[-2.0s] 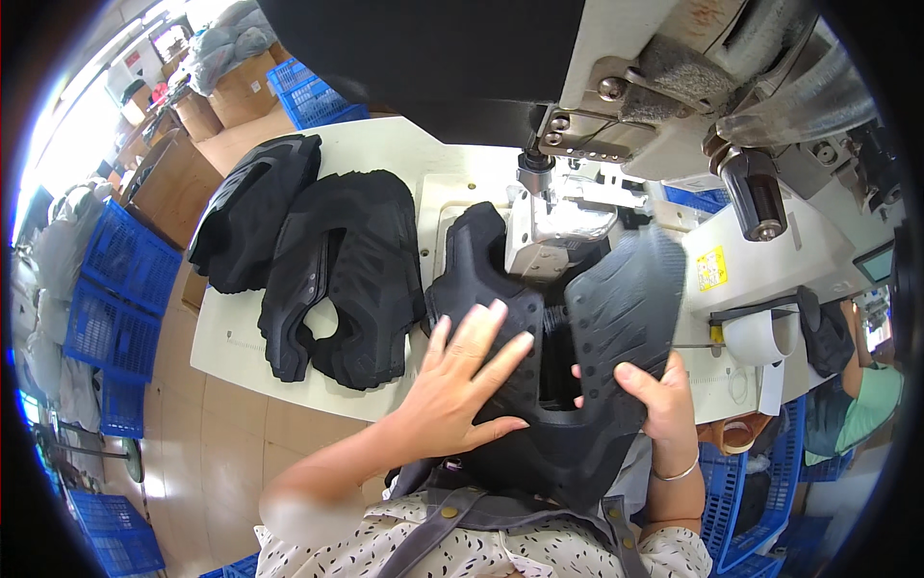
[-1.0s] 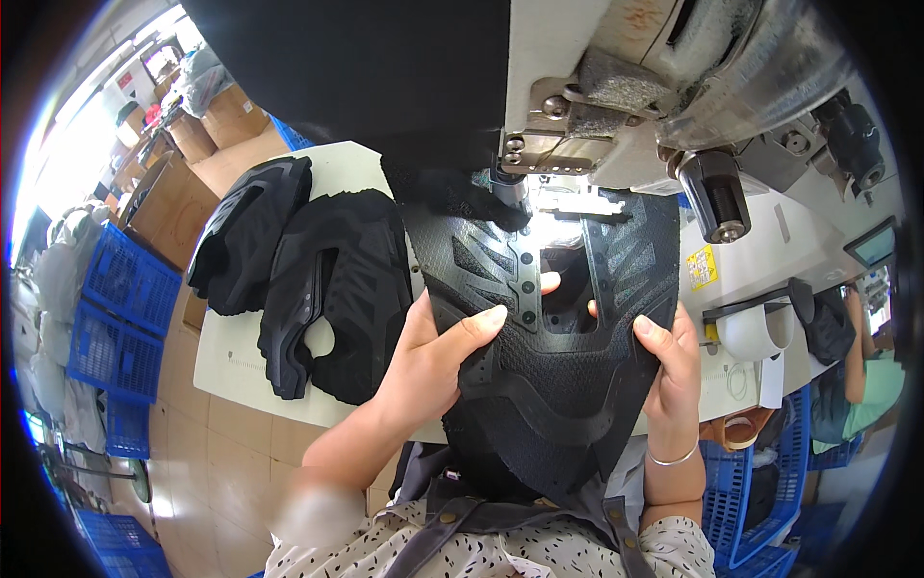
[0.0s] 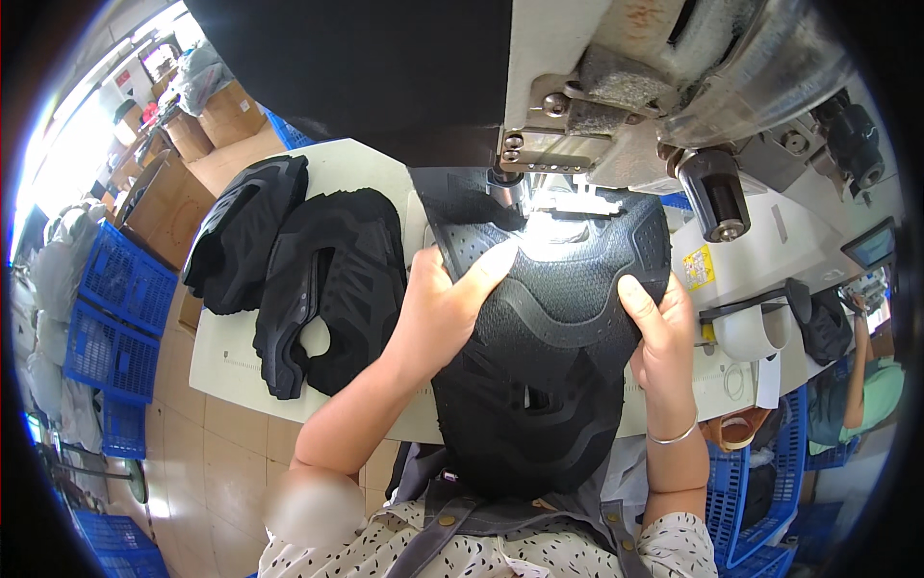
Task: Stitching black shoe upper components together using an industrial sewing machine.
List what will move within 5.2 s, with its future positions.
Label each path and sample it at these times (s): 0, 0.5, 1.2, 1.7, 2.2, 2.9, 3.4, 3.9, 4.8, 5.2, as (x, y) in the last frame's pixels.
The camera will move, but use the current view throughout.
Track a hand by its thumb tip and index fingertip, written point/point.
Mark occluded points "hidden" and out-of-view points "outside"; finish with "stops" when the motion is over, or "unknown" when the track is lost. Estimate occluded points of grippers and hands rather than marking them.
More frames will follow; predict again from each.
black shoe upper: (553, 267) (552, 260) (526, 267) (538, 273) (539, 262) (548, 276) (523, 318) (516, 319) (517, 229) (298, 195)
left hand: (506, 251)/(516, 261) (490, 228)/(506, 230) (546, 304)/(548, 337) (521, 292)/(524, 309) (516, 277)/(515, 289) (495, 267)/(504, 301) (516, 343)/(535, 343) (459, 291)/(465, 299) (456, 190)/(463, 203) (272, 232)/(279, 237)
right hand: (628, 278)/(620, 261) (596, 294)/(583, 286) (538, 409)/(533, 414) (650, 253)/(642, 225) (654, 242)/(645, 213) (648, 277)/(643, 241) (643, 347)/(646, 300) (632, 336)/(655, 285) (639, 244)/(640, 212) (618, 264)/(612, 246)

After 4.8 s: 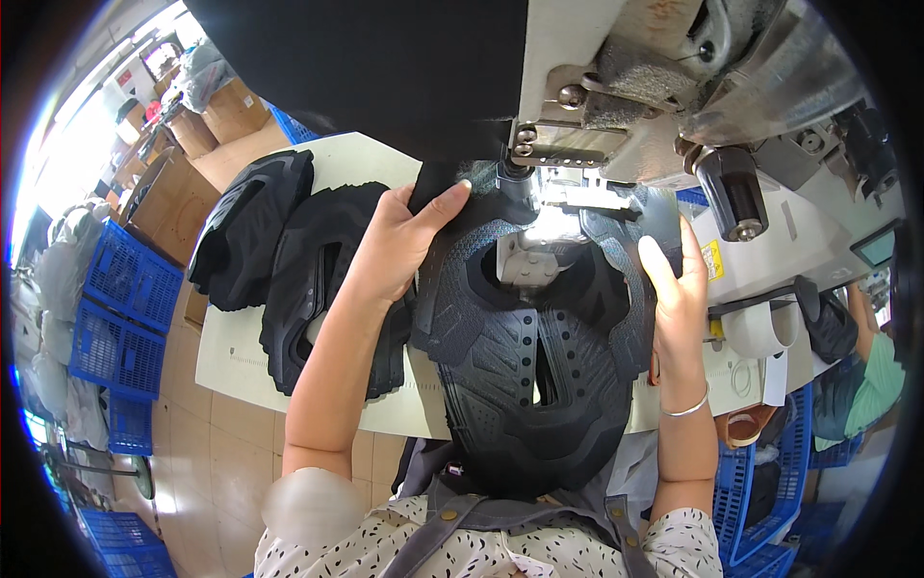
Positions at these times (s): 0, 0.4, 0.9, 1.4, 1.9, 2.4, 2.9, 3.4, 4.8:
black shoe upper: (527, 224) (304, 190) (348, 284) stops
black shoe upper: (534, 376) (534, 376) (534, 376) (542, 403) (542, 380) (553, 343) (559, 293) (561, 253) (553, 270)
left hand: (465, 184)/(473, 197) (278, 227)/(285, 233) (269, 301)/(254, 288) (495, 423)/(470, 346) (498, 332)/(527, 297) (512, 299)/(544, 275) (520, 296)/(523, 325) (501, 217)/(515, 221) (519, 273)/(524, 273)
right hand: (650, 240)/(650, 207) (628, 259)/(622, 241) (615, 282)/(621, 272) (626, 372)/(604, 337) (639, 310)/(611, 285) (655, 336)/(639, 284) (641, 324)/(629, 305) (617, 284)/(603, 277) (671, 246)/(666, 213)

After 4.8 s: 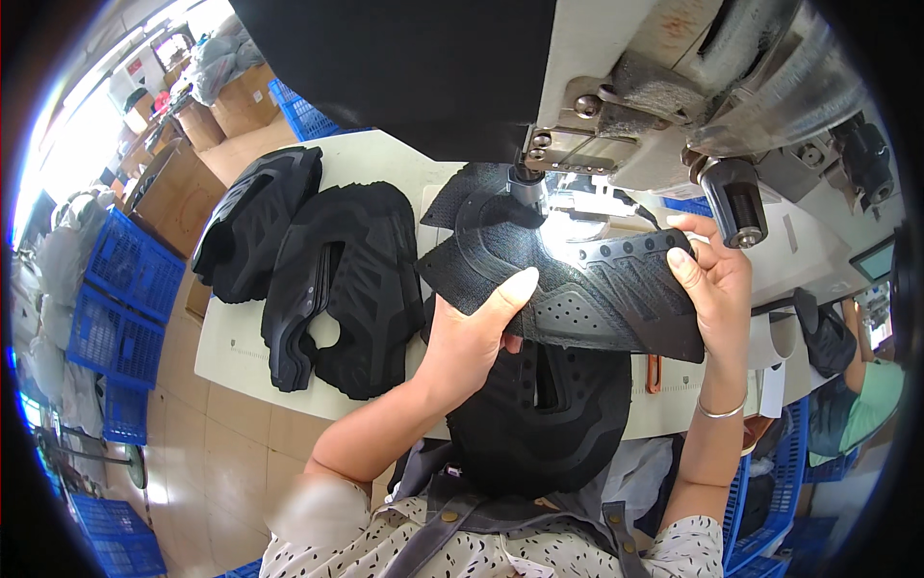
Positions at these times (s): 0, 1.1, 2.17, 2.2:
black shoe upper: (560, 272) (563, 273) (536, 316) (537, 315)
left hand: (526, 274)/(531, 275) (524, 271)/(531, 312) (482, 309)/(480, 298) (482, 304)/(478, 293)
right hand: (675, 253)/(671, 222) (663, 268)/(659, 237) (636, 344)/(647, 299) (646, 340)/(658, 299)

